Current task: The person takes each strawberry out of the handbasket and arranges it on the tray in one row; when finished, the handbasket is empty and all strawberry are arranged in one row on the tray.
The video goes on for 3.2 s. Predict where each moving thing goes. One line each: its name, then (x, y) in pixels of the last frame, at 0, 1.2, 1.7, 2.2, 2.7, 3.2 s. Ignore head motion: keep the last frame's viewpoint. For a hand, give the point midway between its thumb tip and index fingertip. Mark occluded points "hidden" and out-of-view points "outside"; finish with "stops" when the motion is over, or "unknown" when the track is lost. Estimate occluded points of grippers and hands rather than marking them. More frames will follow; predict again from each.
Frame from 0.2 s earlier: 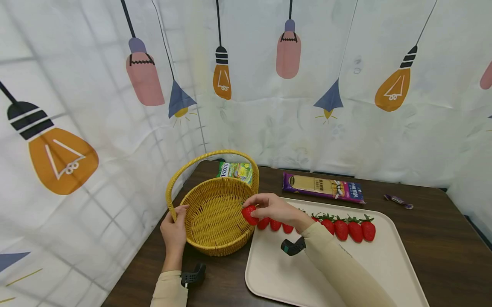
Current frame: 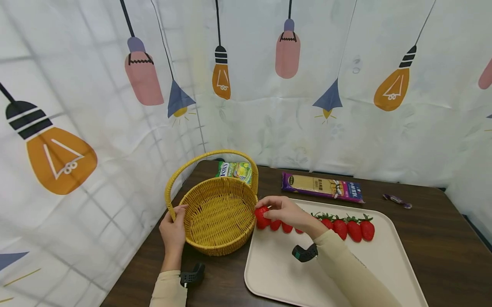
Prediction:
red strawberry: (262, 216) (343, 213) (379, 207) (398, 213) (392, 222) (385, 230)
right hand: (253, 213) (338, 208) (376, 201) (393, 205) (384, 217) (380, 226)

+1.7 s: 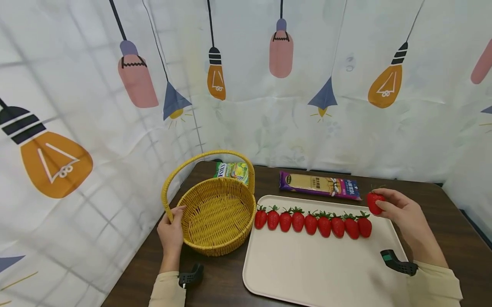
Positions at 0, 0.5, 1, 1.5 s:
red strawberry: (375, 203) (394, 209) (388, 218) (382, 226)
right hand: (371, 198) (389, 201) (381, 214) (377, 223)

